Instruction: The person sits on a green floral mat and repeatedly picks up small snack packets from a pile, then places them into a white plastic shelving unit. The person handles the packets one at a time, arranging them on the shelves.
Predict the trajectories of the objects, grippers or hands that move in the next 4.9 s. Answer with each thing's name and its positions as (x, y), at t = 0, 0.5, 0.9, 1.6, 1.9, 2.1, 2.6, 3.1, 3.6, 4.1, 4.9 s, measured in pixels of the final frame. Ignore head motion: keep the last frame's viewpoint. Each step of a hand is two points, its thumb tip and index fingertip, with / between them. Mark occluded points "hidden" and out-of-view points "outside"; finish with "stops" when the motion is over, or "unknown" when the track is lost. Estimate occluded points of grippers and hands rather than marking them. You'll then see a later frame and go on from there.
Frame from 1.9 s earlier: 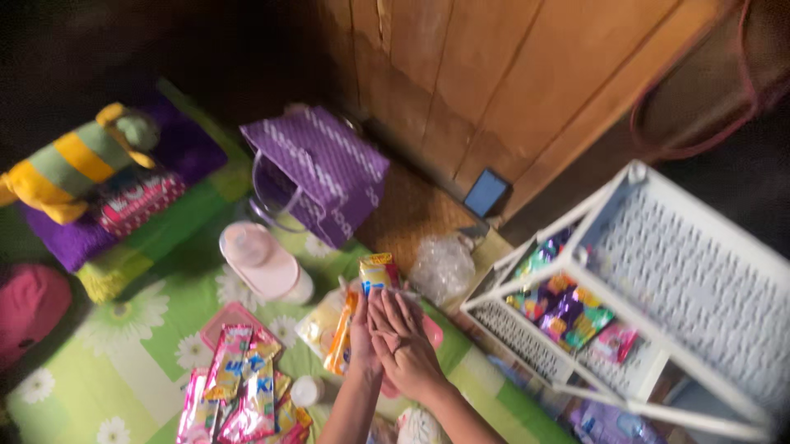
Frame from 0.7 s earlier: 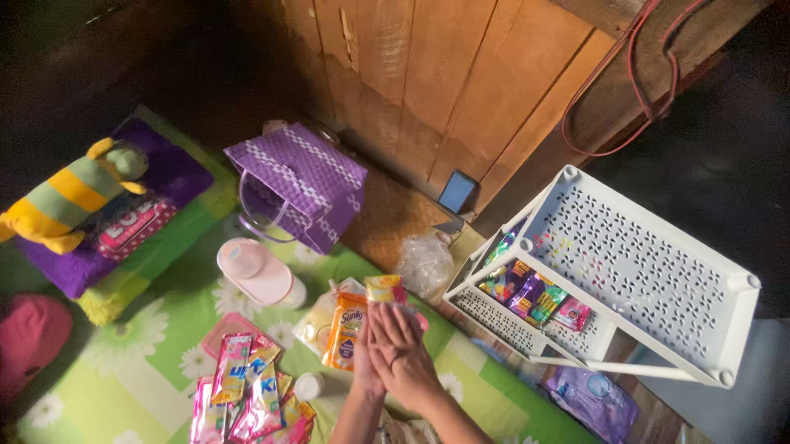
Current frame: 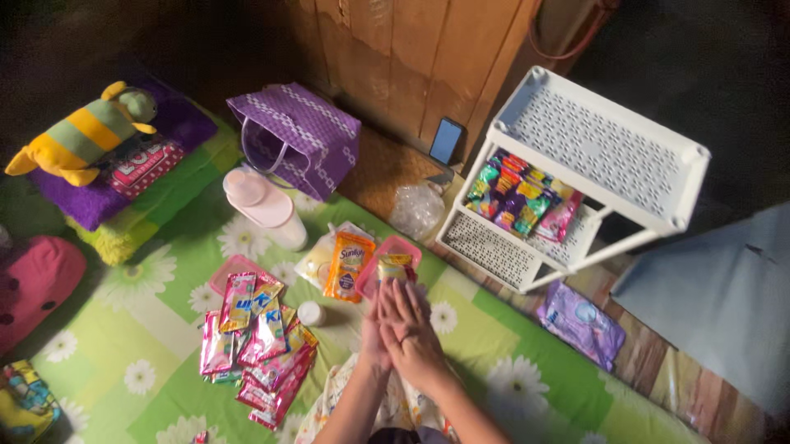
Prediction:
pink and yellow sachet: (396, 277) (408, 308) (420, 312) (406, 306) (409, 328) (415, 328) (394, 341) (413, 343) (505, 266) (544, 234) (539, 242)
small pink wiping cloth: (420, 294) (438, 344) (450, 303) (429, 338) (435, 313) (435, 329) (409, 316) (429, 330) (504, 309) (537, 253) (545, 254)
left hand: (376, 290)/(393, 273) (385, 306)/(416, 303) (398, 317)/(413, 295) (383, 309)/(414, 301) (396, 317)/(411, 310) (407, 318)/(395, 292) (386, 320)/(403, 309) (401, 317)/(413, 305) (500, 277)/(489, 237) (463, 287)/(457, 257) (465, 296)/(459, 268)
right hand: (382, 325)/(382, 292) (388, 370)/(391, 334) (403, 329)/(406, 295) (394, 367)/(391, 335) (461, 302)/(438, 291) (453, 326)/(424, 306) (394, 350)/(387, 316) (436, 307)/(415, 308) (512, 280)/(516, 280) (555, 229)/(559, 238) (561, 225)/(567, 224)

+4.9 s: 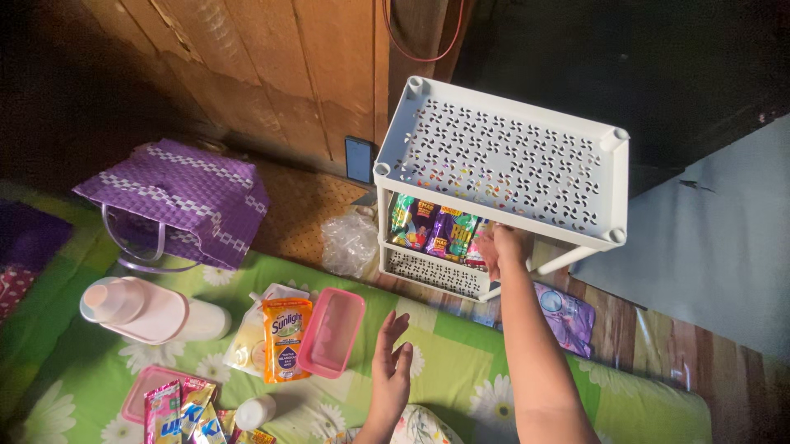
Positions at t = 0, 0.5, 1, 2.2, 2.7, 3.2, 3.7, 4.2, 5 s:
pink and yellow sachet: (207, 428) (207, 428) (207, 428) (207, 441) (222, 433) (233, 439) (298, 435) (331, 424) (353, 422)
small pink wiping cloth: (489, 255) (490, 257) (464, 279) (245, 423) (258, 421) (249, 429) (287, 417) outside (375, 433)
left hand: (407, 348)/(393, 315) (408, 349)/(395, 317) (390, 354)/(374, 324) outside outside outside/(226, 443) outside/(280, 408) outside/(329, 410) outside/(344, 413)
right hand: (497, 221)/(503, 217) (498, 226)/(501, 226) (468, 280)/(467, 272) (240, 421)/(231, 411) (255, 416)/(255, 406) (242, 431)/(236, 431) outside/(266, 425) outside outside

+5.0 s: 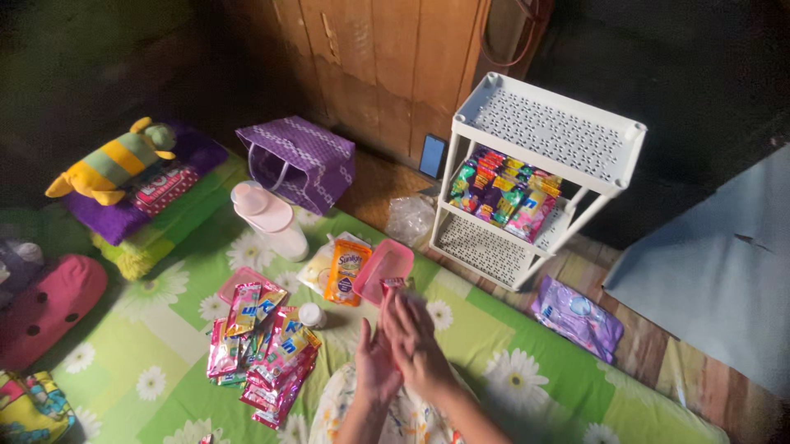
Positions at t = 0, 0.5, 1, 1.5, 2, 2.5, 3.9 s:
pink and yellow sachet: (394, 314) (380, 302) (369, 300) (382, 316) (365, 301) (367, 293) (375, 290)
small pink wiping cloth: (415, 303) (407, 307) (401, 304) (412, 304) (397, 307) (381, 311) (387, 317)
left hand: (362, 321)/(391, 298) (357, 310)/(383, 286) (355, 309)/(379, 286) (375, 317)/(373, 295) (369, 297)/(369, 275) (363, 296)/(384, 286) (367, 289)/(393, 288)
right hand: (394, 340)/(389, 308) (383, 341)/(380, 309) (379, 336)/(375, 308) (413, 276)/(393, 272) (387, 327)/(373, 299) (370, 332)/(360, 309) (372, 341)/(364, 317)

